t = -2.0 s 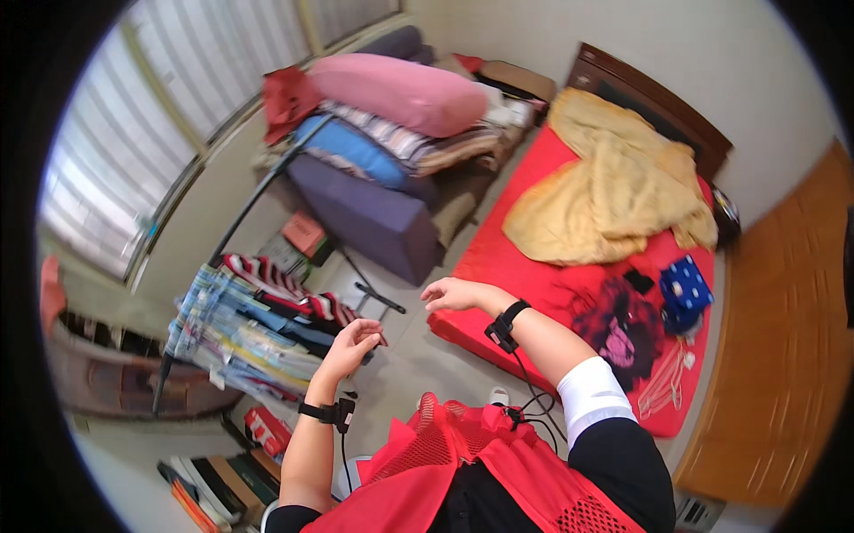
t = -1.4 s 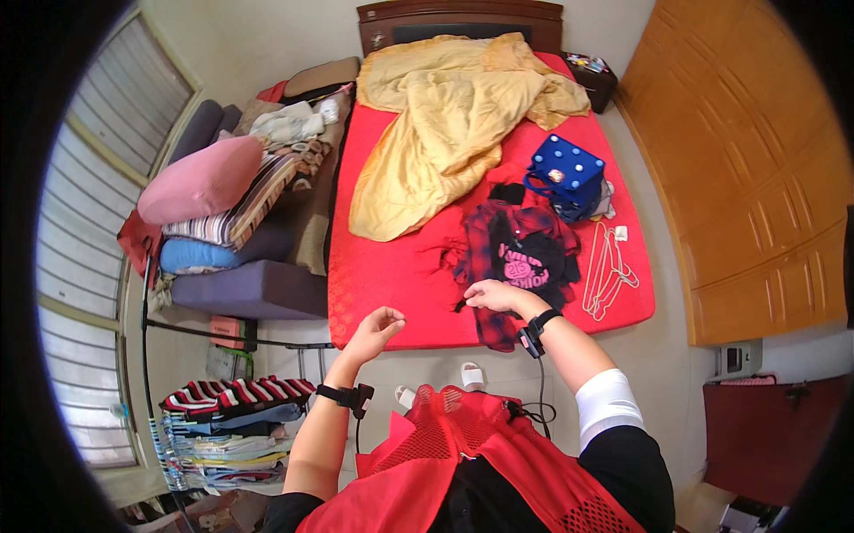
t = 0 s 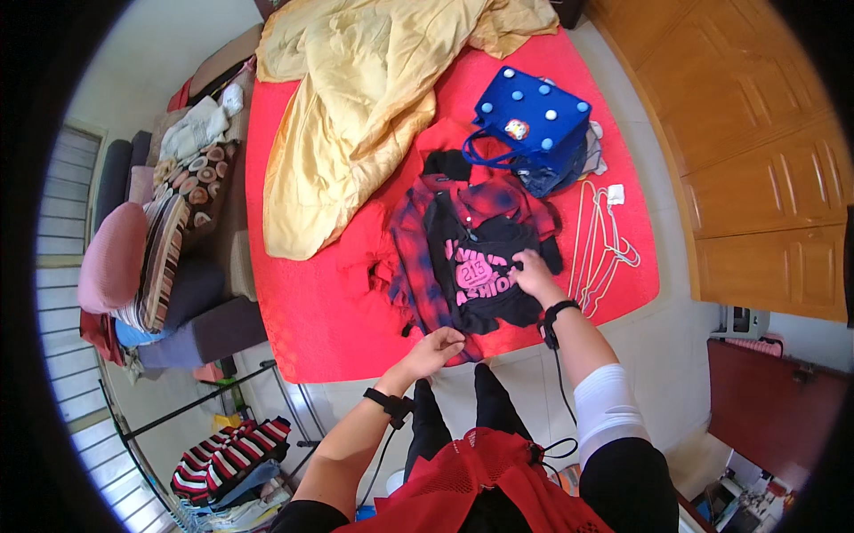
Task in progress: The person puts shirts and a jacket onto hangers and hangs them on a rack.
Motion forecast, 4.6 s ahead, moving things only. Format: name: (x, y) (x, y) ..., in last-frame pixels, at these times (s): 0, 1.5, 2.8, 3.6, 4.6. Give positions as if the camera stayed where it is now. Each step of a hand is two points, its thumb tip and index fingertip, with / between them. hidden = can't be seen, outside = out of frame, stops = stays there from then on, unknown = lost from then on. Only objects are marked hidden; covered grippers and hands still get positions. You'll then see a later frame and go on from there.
black hoodie with pink print: (478, 269) (482, 326) (450, 354) (463, 353) (448, 318)
left hand: (462, 345)/(462, 341) (446, 339)/(446, 328) (309, 221)/(321, 204) (429, 293)/(428, 294) (375, 298)/(391, 270)
right hand: (510, 273)/(515, 256) (517, 332)/(515, 319) (589, 325)/(588, 289) (535, 328)/(538, 287) (506, 329)/(512, 333)

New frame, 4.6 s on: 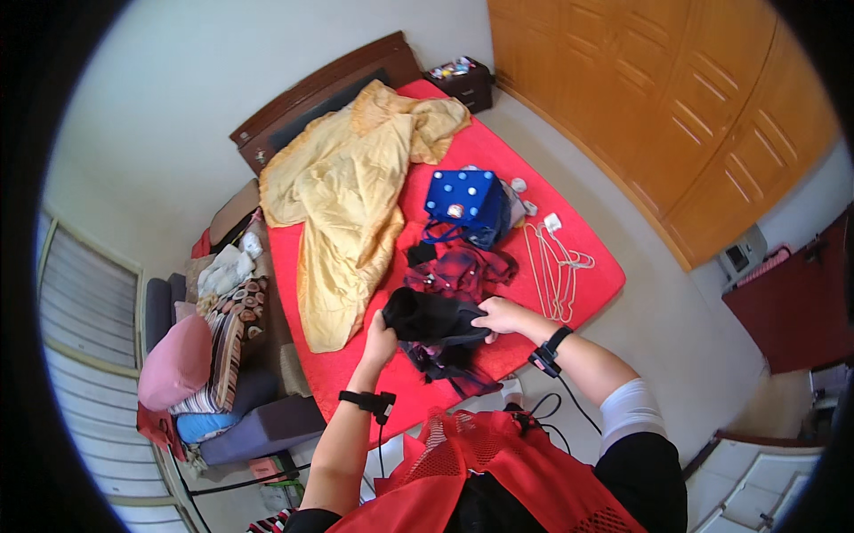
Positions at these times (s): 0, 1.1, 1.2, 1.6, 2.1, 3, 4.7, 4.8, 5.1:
black hoodie with pink print: (434, 326) (463, 325) (463, 327) (462, 327) (446, 332) (427, 330) (416, 332) (415, 330) (393, 329)
pale yellow wire hanger: (556, 270) (556, 270) (556, 270) (571, 266) (556, 262) (473, 309) (439, 275) (438, 274) (409, 278)
left hand: (389, 328)/(395, 309) (421, 326)/(421, 330) (422, 329)/(422, 333) (421, 328)/(419, 336) (401, 320)/(395, 328) (379, 292)/(370, 298) (382, 302)/(375, 310) (380, 302)/(373, 309) (352, 308)/(348, 312)
right hand: (471, 323)/(480, 328) (549, 310)/(557, 304) (547, 310)/(556, 308) (568, 300)/(566, 292) (576, 293)/(575, 294) (488, 298)/(486, 304) (472, 328)/(450, 302) (468, 327)/(448, 300) (424, 333)/(417, 314)

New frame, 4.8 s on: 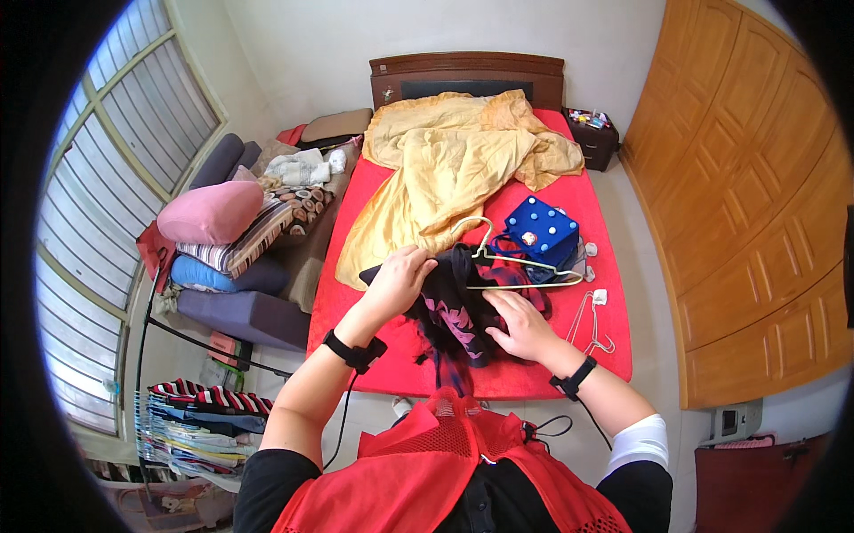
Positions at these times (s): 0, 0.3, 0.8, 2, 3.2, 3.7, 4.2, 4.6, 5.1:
black hoodie with pink print: (447, 304) (428, 293) (382, 295) (319, 317) (335, 295) (346, 307) (344, 291) stops
pale yellow wire hanger: (491, 270) (471, 259) (419, 252) (342, 257) (335, 239) (356, 239) (353, 234) stops
left hand: (433, 265)/(423, 267) (409, 255)/(402, 257) (352, 247)/(351, 250) (302, 238)/(300, 255) (314, 232)/(306, 241) (328, 232)/(320, 241) (323, 228)/(313, 234) (315, 225)/(307, 234) (325, 228)/(320, 237)
right hand: (489, 327)/(486, 296) (449, 313)/(452, 294) (422, 319)/(420, 305) (364, 301)/(377, 304) (379, 273)/(388, 261) (390, 278)/(400, 265) (397, 261)/(417, 260) (390, 252)/(412, 256) (373, 254)/(390, 249)

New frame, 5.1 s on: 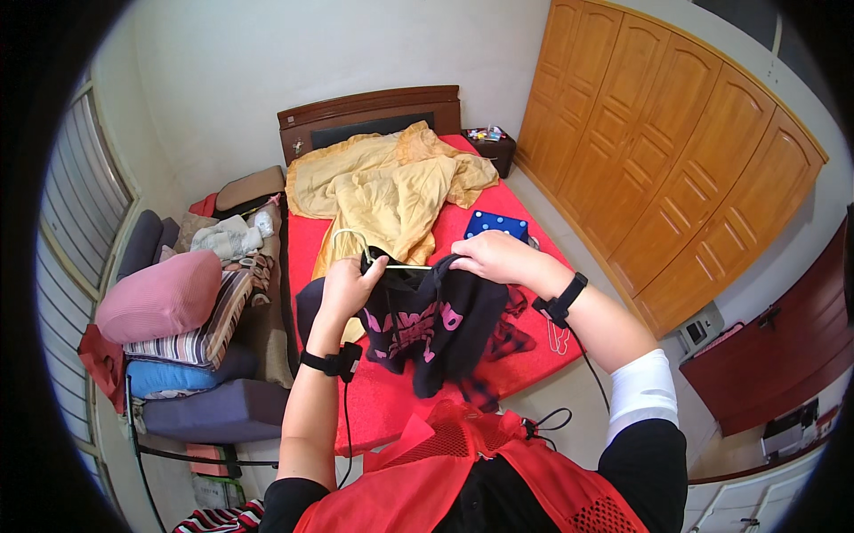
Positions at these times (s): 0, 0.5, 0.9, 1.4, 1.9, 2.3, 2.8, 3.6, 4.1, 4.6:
black hoodie with pink print: (422, 317) (435, 317) (436, 317) (425, 319) (437, 313) (435, 318) (443, 324) (440, 425) (433, 471) (375, 408)
pale yellow wire hanger: (390, 265) (403, 266) (404, 259) (410, 260) (429, 256) (434, 258) (461, 260) (446, 406) (424, 443) (373, 385)
left hand: (385, 258)/(367, 273) (404, 261)/(378, 273) (406, 254)/(383, 268) (410, 254)/(388, 268) (383, 271)/(373, 269) (384, 271)/(372, 274) (339, 314)/(330, 305) (401, 468)/(392, 466) (382, 503)/(375, 503) (328, 417)/(323, 416)
right hand: (458, 266)/(466, 258) (471, 256)/(481, 250) (470, 261)/(471, 249) (473, 275)/(480, 271) (491, 257)/(500, 259) (482, 259)/(488, 259) (505, 264)/(512, 263) (516, 404)/(514, 400) (479, 440)/(475, 434) (403, 374)/(401, 369)

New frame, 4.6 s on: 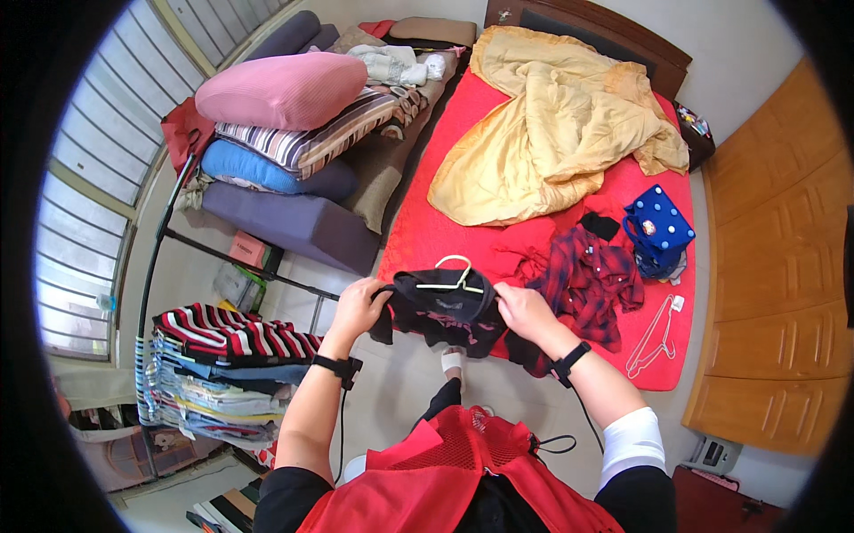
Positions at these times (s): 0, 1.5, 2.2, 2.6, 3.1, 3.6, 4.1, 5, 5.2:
black hoodie with pink print: (443, 309) (456, 290) stops
red plaid shirt: (587, 282) (587, 282) (587, 282) (589, 283) (597, 286) (576, 300) (606, 299) (613, 325) (609, 322)
pale yellow wire hanger: (458, 284) (472, 225) stops
left hand: (390, 293)/(386, 288) (502, 301)/(502, 287) (561, 295)/(560, 273) (554, 289)/(551, 277) (548, 334)/(551, 321) (530, 350)/(537, 336) (565, 319)/(556, 318) (618, 290)/(619, 285) (629, 278)/(633, 275)
right hand: (500, 301)/(503, 294) (579, 346)/(581, 345) (585, 359)/(585, 357) (589, 349)/(587, 348) (578, 309)/(586, 295) (562, 306)/(565, 305) (563, 331)/(563, 325) (628, 301)/(641, 267) (629, 293)/(632, 277)

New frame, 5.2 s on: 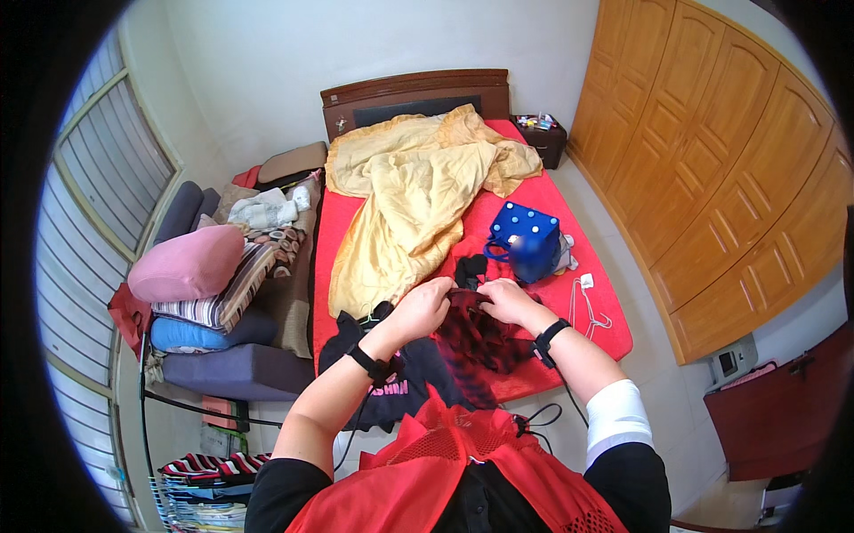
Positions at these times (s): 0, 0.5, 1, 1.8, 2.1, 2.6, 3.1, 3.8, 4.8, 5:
red plaid shirt: (478, 337) (469, 321) (466, 311) (509, 322) (519, 314) (518, 313) (513, 315) (479, 315) (462, 299) (461, 308)
bluish white wire hanger: (587, 316) (587, 316) (587, 316) (587, 316) (587, 316) (590, 322) (604, 328) (644, 256) (513, 291) (512, 292)
left hand: (444, 299)/(450, 294) (403, 282)/(410, 271) (393, 270)/(399, 267) (457, 293)/(455, 297) (450, 300)/(449, 303) (451, 307)/(449, 312) (448, 297)/(445, 297) (438, 246)/(436, 244) (479, 266)/(491, 249) (485, 279)/(500, 256)
right hand: (481, 306)/(477, 293) (527, 278)/(524, 273) (545, 270)/(543, 266) (561, 349)/(562, 351) (560, 360)/(564, 357) (565, 356)/(569, 355) (590, 365)/(591, 361) (653, 284)/(645, 273) (502, 274)/(495, 280) (503, 277)/(496, 285)

